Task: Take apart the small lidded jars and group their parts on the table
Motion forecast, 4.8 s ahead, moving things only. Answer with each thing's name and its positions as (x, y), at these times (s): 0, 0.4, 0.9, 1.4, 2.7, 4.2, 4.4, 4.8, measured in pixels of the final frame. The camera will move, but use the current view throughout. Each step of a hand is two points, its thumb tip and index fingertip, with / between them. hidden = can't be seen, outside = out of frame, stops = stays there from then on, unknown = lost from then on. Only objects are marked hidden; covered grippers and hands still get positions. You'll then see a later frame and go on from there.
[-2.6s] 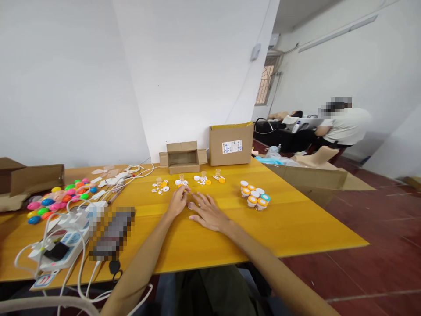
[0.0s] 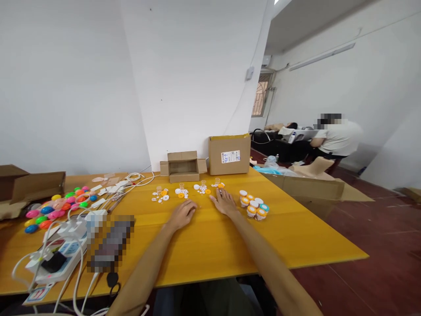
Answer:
right hand: (209, 196)/(213, 190) (212, 197)/(215, 187) (214, 198)/(217, 190) (216, 199)/(219, 193) (219, 197)/(221, 191) (214, 199)/(218, 193) stops

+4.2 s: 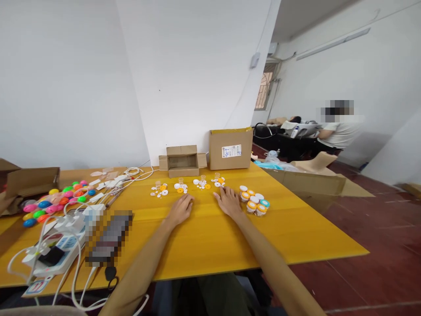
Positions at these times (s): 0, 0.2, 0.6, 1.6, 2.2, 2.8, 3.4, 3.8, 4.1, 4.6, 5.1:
small clear plastic jar: (243, 193) (243, 193) (243, 193) (243, 193) (243, 193) (243, 193) (243, 193) (243, 193) (243, 193) (236, 195) (228, 198)
orange and white jar lid: (243, 189) (243, 189) (243, 189) (243, 189) (243, 189) (243, 189) (243, 189) (243, 189) (243, 189) (244, 188) (228, 194)
left hand: (189, 204)/(195, 203) (189, 204)/(195, 204) (189, 204)/(195, 204) (189, 204)/(193, 204) (180, 200)/(183, 197) (187, 200)/(189, 197) stops
right hand: (213, 194)/(218, 189) (215, 194)/(218, 192) (215, 194)/(218, 190) (216, 197)/(218, 191) (215, 193)/(219, 189) (215, 194)/(216, 190) (216, 194)/(218, 190) (213, 199)/(215, 195) (214, 205)/(214, 198) (235, 193)/(238, 188) (227, 196)/(225, 196)

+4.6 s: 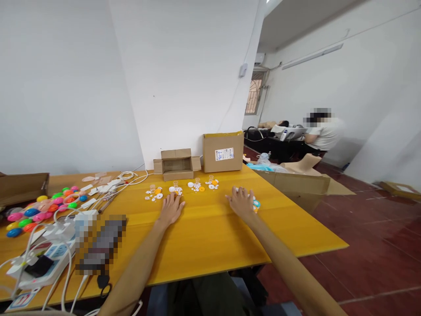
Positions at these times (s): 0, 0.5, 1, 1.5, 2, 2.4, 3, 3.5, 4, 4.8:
small clear plastic jar: (229, 197) (222, 199) (192, 209) (193, 210) (192, 210) (191, 210) (191, 210) (190, 211) (191, 209) (188, 211)
orange and white jar lid: (236, 190) (221, 195) (191, 205) (188, 208) (187, 210) (186, 210) (185, 211) (185, 210) (186, 208) (184, 211)
left hand: (182, 202)/(182, 198) (183, 202)/(183, 199) (192, 210)/(193, 205) (189, 211)/(191, 209) (182, 199)/(183, 200) (164, 197)/(148, 187) (165, 192)/(153, 185) (163, 190)/(156, 184) (176, 196)/(179, 194) (188, 215)/(186, 213)
right hand: (228, 194)/(231, 189) (220, 197)/(219, 197) (191, 214)/(188, 206) (191, 212)/(192, 206) (190, 214)/(191, 210) (190, 215)/(190, 211) (189, 216)/(189, 210) (189, 216)/(189, 211) (187, 211)/(188, 208) (187, 212)/(186, 210)

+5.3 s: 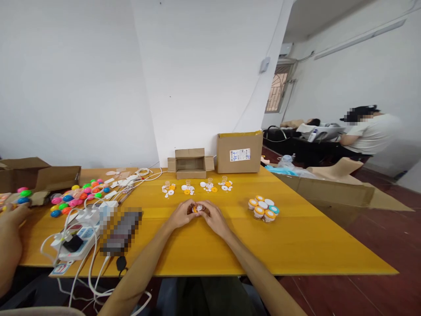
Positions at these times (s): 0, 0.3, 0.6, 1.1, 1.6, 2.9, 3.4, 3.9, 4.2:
small clear plastic jar: (199, 208) (199, 208) (199, 209) (198, 208) (200, 206) hidden (212, 202) stops
right hand: (199, 212)/(193, 206) (198, 208)/(198, 207) (199, 209)/(193, 207) (197, 209)/(193, 208) (202, 206)/(194, 199) (204, 207)/(201, 199) (197, 216)/(195, 212) stops

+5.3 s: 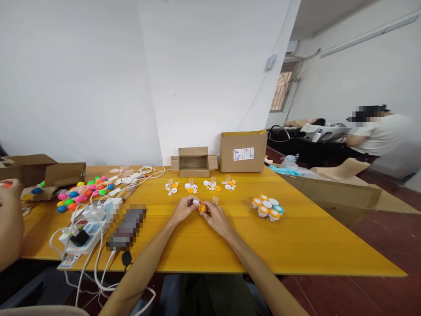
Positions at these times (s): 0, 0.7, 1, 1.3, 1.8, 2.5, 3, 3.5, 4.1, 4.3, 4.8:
orange and white jar lid: (202, 209) (193, 214) stops
left hand: (202, 206)/(200, 204) (196, 201)/(195, 198) (196, 202)/(195, 200) (195, 202)/(195, 199) (196, 201)/(192, 200) (196, 201)/(191, 200) (197, 201)/(194, 200) (200, 202)/(198, 198) (201, 202)/(200, 198) (202, 203)/(200, 200) (203, 205)/(202, 202)
right hand: (202, 214)/(197, 209) (195, 211)/(193, 206) (212, 202)/(208, 196) (212, 205)/(206, 201) (207, 203)/(206, 197) (206, 205)/(202, 201) (218, 202)/(212, 197) (198, 203)/(195, 205) (200, 202)/(198, 210) stops

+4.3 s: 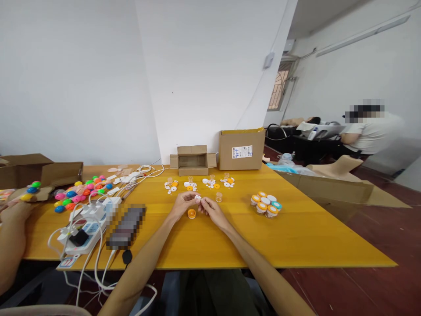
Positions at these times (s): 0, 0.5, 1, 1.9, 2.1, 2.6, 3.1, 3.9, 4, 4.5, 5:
right hand: (200, 199)/(198, 207) (201, 198)/(200, 208) (202, 198)/(201, 209) (207, 194)/(204, 204) (205, 196)/(204, 203) (203, 198)/(202, 200) (202, 200)/(199, 200) (202, 199)/(201, 203) (202, 199)/(201, 203) (203, 198)/(204, 209) (206, 198)/(206, 210)

